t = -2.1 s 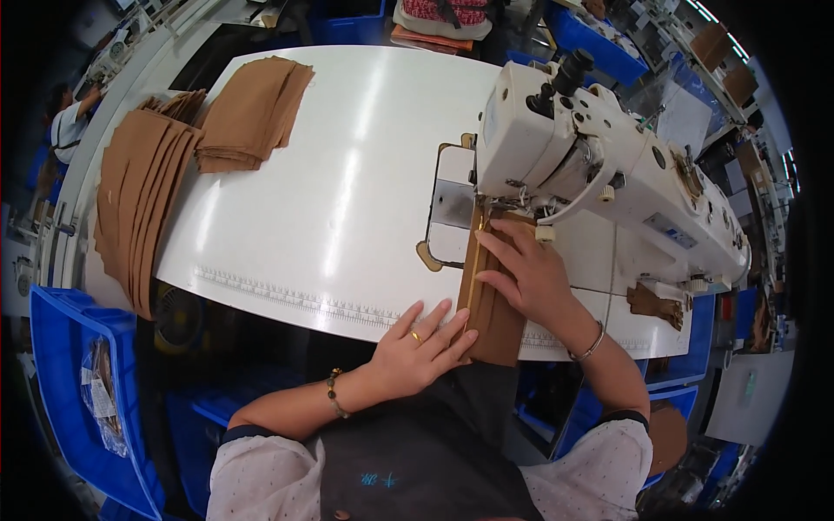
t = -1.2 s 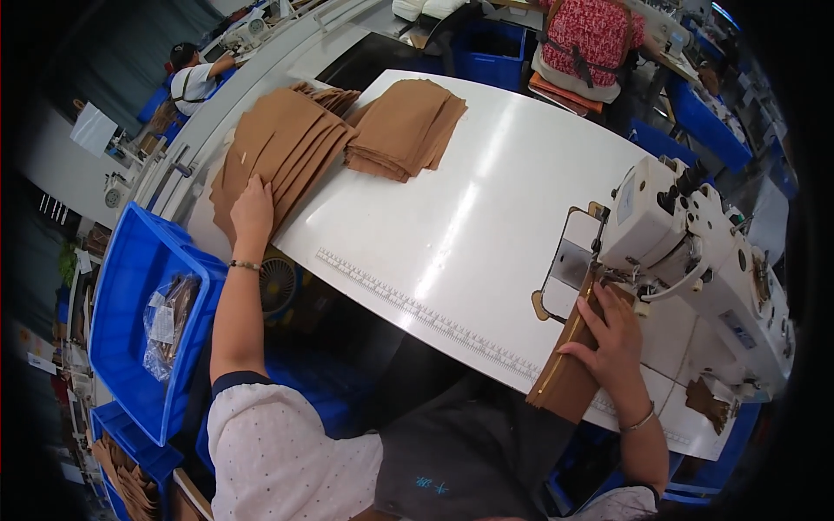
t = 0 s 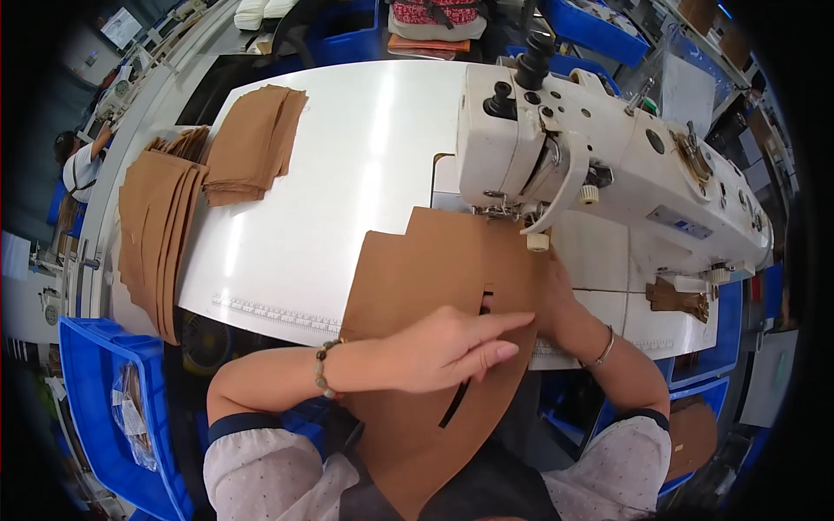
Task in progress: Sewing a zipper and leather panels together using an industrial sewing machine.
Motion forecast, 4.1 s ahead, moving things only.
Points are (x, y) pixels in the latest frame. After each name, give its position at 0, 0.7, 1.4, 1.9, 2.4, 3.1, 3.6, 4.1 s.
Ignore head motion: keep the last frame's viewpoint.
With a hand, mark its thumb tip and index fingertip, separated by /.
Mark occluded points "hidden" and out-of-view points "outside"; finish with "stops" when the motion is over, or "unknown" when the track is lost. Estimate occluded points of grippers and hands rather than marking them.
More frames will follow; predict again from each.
brown leather panel with slot: (437, 332) (439, 335) (439, 315) (440, 291) stops
brown strip with gold zipper: (484, 318) (470, 334) (471, 316) (477, 294) stops
left hand: (495, 351)/(516, 294) (454, 276)/(476, 237) (460, 244)/(468, 216) (463, 227)/(464, 194) (460, 267)/(476, 231) (457, 268)/(475, 236) unknown
right hand: (484, 295)/(485, 257) (488, 314)/(481, 262) (490, 310)/(480, 262) (495, 309)/(478, 255) (498, 304)/(478, 255) stops

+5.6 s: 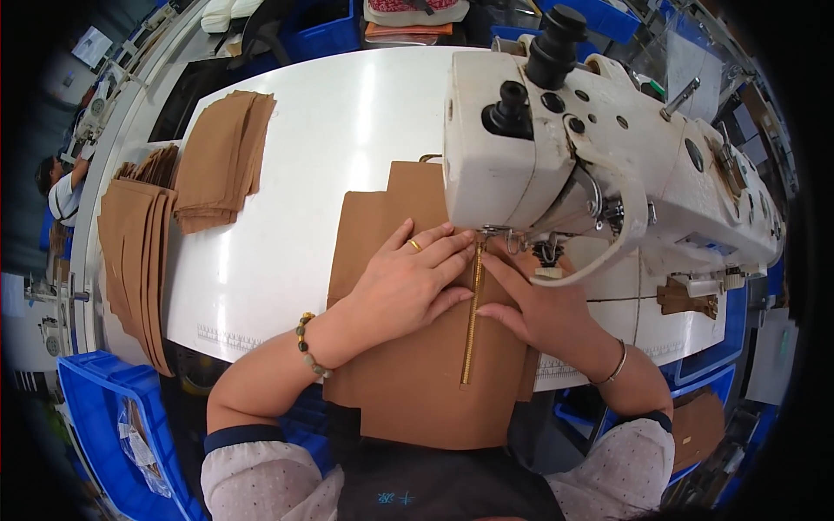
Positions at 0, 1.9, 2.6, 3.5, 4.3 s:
left hand: (466, 295)/(468, 250) (469, 295)/(468, 242) (478, 307)/(473, 242) (478, 307)/(465, 252) (472, 317)/(475, 276)

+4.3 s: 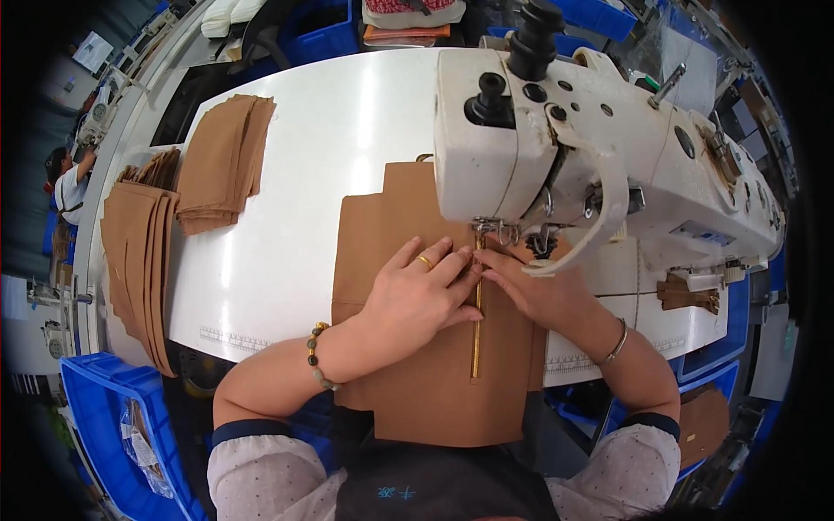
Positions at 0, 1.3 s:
left hand: (471, 315)/(473, 274) (471, 312)/(468, 246)

